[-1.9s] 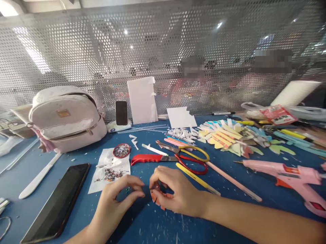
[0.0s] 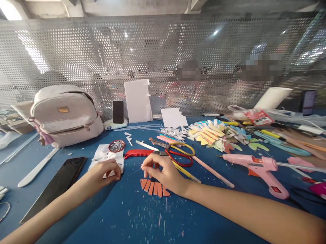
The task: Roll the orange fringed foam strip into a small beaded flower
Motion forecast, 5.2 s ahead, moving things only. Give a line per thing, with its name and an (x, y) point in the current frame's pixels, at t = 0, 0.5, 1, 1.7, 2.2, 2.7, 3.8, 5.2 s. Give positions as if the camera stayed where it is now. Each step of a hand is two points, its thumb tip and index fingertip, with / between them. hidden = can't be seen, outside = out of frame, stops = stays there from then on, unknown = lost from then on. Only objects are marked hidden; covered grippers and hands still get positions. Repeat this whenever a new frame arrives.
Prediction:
thin clear thread with small beads: (142, 168) (142, 169) (139, 177) (139, 175) (140, 172) (141, 170) (142, 184) (141, 184)
left hand: (120, 174)/(118, 179) (118, 172)/(119, 177) (119, 175)/(118, 181) (114, 179)/(117, 181) (116, 180)/(118, 184) (123, 178)/(123, 183) (132, 185)/(127, 182) (132, 185)/(127, 184)
right hand: (143, 167)/(143, 170) (143, 168)/(143, 172) (141, 175)/(142, 181) (141, 173)/(142, 178) (141, 171)/(140, 171) (141, 170)/(141, 170) (147, 181)/(149, 181) (146, 181)/(149, 183)

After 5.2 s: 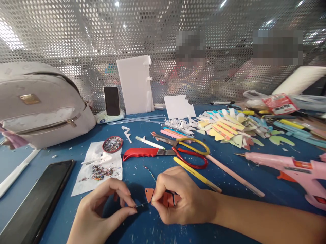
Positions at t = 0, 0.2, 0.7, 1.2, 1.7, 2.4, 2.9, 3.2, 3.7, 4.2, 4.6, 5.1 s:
thin clear thread with small beads: (148, 203) (148, 204) (149, 205) (148, 204) (148, 204) (143, 205) (145, 206) (146, 209) (144, 216) (145, 204) (141, 206) (145, 207)
left hand: (135, 204)/(128, 201) (135, 202)/(128, 203) (135, 204)/(129, 204) (132, 202)/(128, 198) (133, 203)/(128, 201) (138, 202)/(135, 209) (140, 204)/(140, 217) (141, 206)/(143, 219) (143, 208)/(136, 216) (140, 212)/(137, 206) (137, 208)/(135, 201) (136, 205)/(133, 194)
right hand: (154, 200)/(159, 205) (154, 202)/(161, 206) (155, 204)/(161, 206) (155, 202)/(163, 204) (155, 203)/(161, 204) (146, 207)/(147, 204) (147, 202)/(143, 203) (150, 206)/(147, 208) (144, 217)/(146, 209) (151, 204)/(151, 205) (148, 202)/(143, 207) (150, 208)/(152, 212)

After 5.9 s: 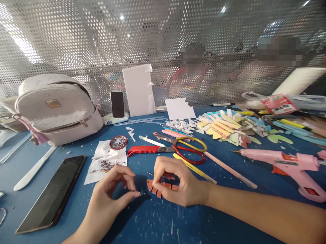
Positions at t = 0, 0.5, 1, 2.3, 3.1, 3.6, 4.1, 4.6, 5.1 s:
thin clear thread with small beads: (150, 186) (150, 186) (149, 186) (146, 202) (148, 197) (147, 191) (147, 194) stops
left hand: (139, 188)/(132, 180) (136, 188)/(129, 180) (137, 188)/(130, 180) (146, 200)/(140, 202) (153, 217)/(153, 224) (132, 181)/(135, 177) (114, 161)/(114, 164) (113, 157)/(113, 162) (122, 162)/(119, 165)
right hand: (156, 184)/(159, 188) (157, 183)/(159, 189) (156, 183)/(159, 189) (148, 203)/(146, 202) (154, 197)/(151, 201) (150, 190)/(151, 193) stops

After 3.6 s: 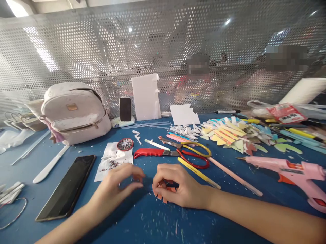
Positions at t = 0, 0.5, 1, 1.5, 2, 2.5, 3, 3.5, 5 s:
thin clear thread with small beads: (153, 190) (153, 193) (153, 193) (153, 192) (155, 179) (155, 179) (155, 180) (155, 180) (151, 195)
left hand: (139, 180)/(142, 177) (121, 161)/(121, 165) (121, 157)/(121, 162) (130, 163)/(126, 165) (140, 185)/(139, 174) (139, 185)/(137, 173) (139, 185)/(137, 173) (140, 182)/(136, 169) (150, 193)/(149, 180)
right hand: (156, 189)/(157, 192) (156, 190)/(158, 194) (156, 191)/(157, 194) (157, 188)/(158, 193) (162, 176)/(163, 179) (161, 176)/(163, 180) (161, 177)/(162, 180) (161, 177)/(162, 180) (153, 194)/(153, 195)

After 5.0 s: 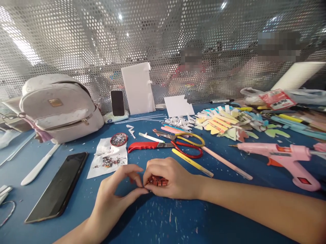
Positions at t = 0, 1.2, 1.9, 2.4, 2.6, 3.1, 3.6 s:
thin clear thread with small beads: (145, 187) (147, 181) (146, 181) (147, 181) (148, 181) (148, 184) (143, 189)
left hand: (144, 185)/(142, 173) (138, 186)/(135, 172) (133, 186)/(127, 170) (135, 188)/(126, 173) (135, 188)/(127, 177) (136, 190)/(129, 181) (141, 183)/(140, 181)
right hand: (147, 186)/(147, 187) (150, 180)/(151, 181) (155, 176)/(157, 179) (155, 177)/(156, 180) (154, 177)/(156, 180) (152, 183)/(154, 184) (144, 196)/(145, 191)

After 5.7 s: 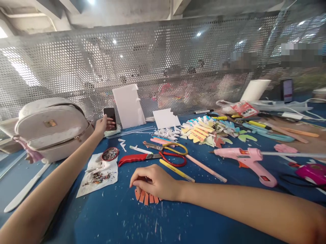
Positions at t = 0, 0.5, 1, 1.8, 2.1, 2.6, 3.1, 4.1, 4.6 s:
thin clear thread with small beads: (131, 186) (129, 185) (130, 185) (130, 185) (130, 185) (134, 187) (133, 185) (130, 201) (132, 196)
left hand: (114, 117)/(114, 116) (95, 167)/(96, 167) (96, 170)/(98, 173) (94, 169)/(94, 171) (100, 171)/(100, 172) (120, 185)/(122, 178) (119, 188)/(121, 179) (127, 198)/(126, 194) (128, 206)/(129, 210)
right hand: (134, 182)/(131, 188) (132, 183)/(128, 187) (132, 183)/(132, 187) (132, 183)/(132, 187) (132, 184)/(132, 187) (138, 188)/(140, 189) (140, 185)/(142, 185) (131, 203)/(130, 200) (134, 193)/(135, 194)

